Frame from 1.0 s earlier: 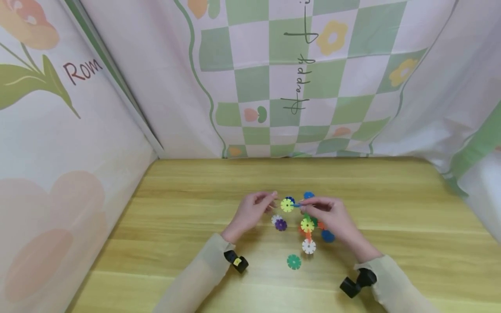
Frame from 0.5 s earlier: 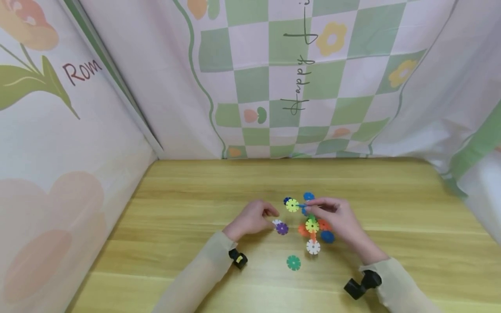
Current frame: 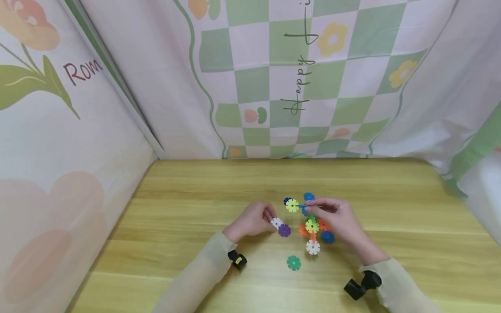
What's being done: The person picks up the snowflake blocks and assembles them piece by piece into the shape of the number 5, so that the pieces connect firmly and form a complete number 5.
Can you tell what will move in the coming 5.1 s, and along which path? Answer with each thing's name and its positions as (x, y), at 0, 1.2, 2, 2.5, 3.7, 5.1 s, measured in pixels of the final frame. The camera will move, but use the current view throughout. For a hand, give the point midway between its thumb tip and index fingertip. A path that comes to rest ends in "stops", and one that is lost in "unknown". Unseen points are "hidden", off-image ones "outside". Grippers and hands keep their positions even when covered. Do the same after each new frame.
multicolored snowflake block assembly: (292, 206) (290, 208) (289, 211) (290, 213) (300, 211) (301, 212)
white snowflake block: (276, 223) (278, 211) (279, 211) (280, 213) (290, 210) (291, 211)
purple snowflake block: (284, 230) (284, 230) (284, 230) (284, 230) (285, 231) (278, 212)
left hand: (287, 225) (286, 213) (289, 213) (292, 215) (295, 226) (287, 211)
right hand: (317, 207) (314, 208) (309, 207) (304, 214) (310, 213) (312, 214)

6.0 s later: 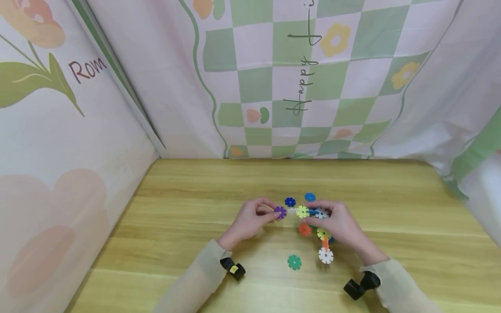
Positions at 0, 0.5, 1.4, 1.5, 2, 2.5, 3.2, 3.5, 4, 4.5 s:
multicolored snowflake block assembly: (302, 212) (301, 214) (298, 215) (298, 215) (296, 215) (296, 214) (297, 210) (294, 208) (284, 202) (278, 200)
white snowflake block: (292, 210) (291, 212) (290, 215) (290, 215) (287, 214) (288, 214) (288, 212) (286, 212) (278, 209) (275, 210)
right hand: (313, 214) (312, 215) (309, 217) (309, 217) (306, 217) (306, 217) (308, 208) (317, 206) (321, 208) (315, 195)

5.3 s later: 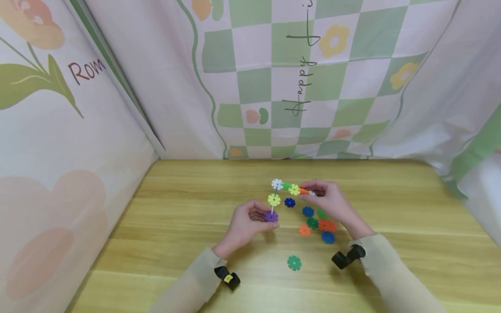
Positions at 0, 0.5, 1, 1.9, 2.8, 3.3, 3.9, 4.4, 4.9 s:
orange snowflake block: (305, 230) (305, 230) (302, 231) (282, 211) (280, 211) stops
right hand: (309, 192) (315, 199) (311, 232) (294, 213) (293, 214) (293, 214) (294, 214) (293, 217) (307, 216)

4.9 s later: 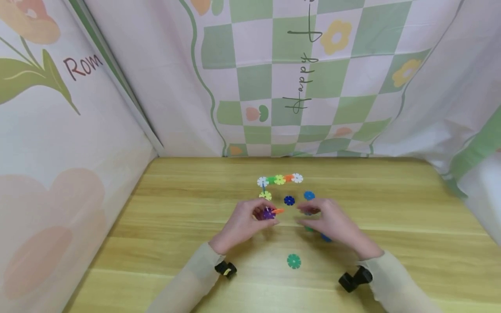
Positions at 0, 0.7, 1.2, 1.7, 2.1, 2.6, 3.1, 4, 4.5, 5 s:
multicolored snowflake block assembly: (265, 196) (266, 196) (268, 199) (268, 198) (268, 200) (267, 199) (264, 197) (261, 207) (262, 214) (263, 218)
purple snowflake block: (268, 214) (269, 215) (271, 218) (271, 217) (270, 217) (268, 215) (268, 211) (274, 222) (276, 226) (274, 229)
dark green snowflake block: (308, 229) (307, 228) (296, 211) (291, 213) (289, 214) (286, 215) (286, 205) (285, 209) (283, 210) (281, 212)
right hand: (307, 215) (316, 228) (307, 209) (303, 211) (300, 212) (296, 212) (296, 204) (299, 209) (295, 211) (302, 198)

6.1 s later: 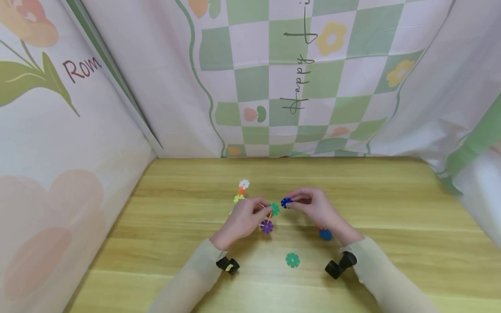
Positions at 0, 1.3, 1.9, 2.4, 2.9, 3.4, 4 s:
blue snowflake block: (304, 211) (304, 211) (305, 208) (305, 209) (299, 203) (295, 203) (292, 205)
right hand: (297, 202) (295, 209) (315, 206) (314, 208) (311, 202) (307, 200) (305, 203)

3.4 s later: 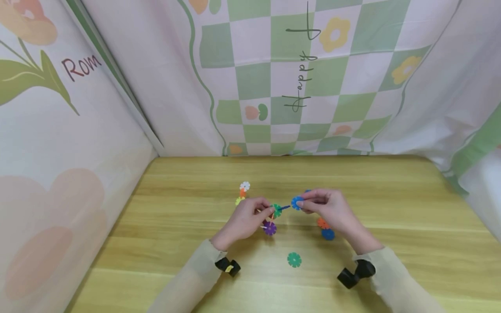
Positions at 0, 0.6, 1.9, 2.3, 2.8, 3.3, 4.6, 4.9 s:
multicolored snowflake block assembly: (261, 220) (262, 221) (263, 234) (263, 239) (260, 240) stops
white snowflake block: (265, 227) (265, 228) (271, 233) (272, 237) (269, 237) (267, 234) (267, 236) (267, 238)
purple snowflake block: (270, 228) (271, 229) (279, 231) (280, 234) (276, 235) (275, 230) (275, 232) (275, 235)
dark green snowflake block: (277, 210) (279, 210) (279, 213) (276, 217) (272, 217) stops
navy blue snowflake block: (285, 208) (286, 209) (283, 207) (280, 209) (276, 209) stops
blue snowflake block: (297, 203) (294, 204) (290, 200) (284, 201) (280, 202) stops
green snowflake block: (294, 259) (294, 259) (294, 259) (294, 259) (294, 259) (294, 259) (294, 236) (292, 206)
left hand: (284, 211) (286, 211) (287, 211) (286, 211) (288, 202) stops
right hand: (309, 200) (307, 202) (302, 196) (298, 197) (296, 197) (301, 237) (304, 238) (306, 207)

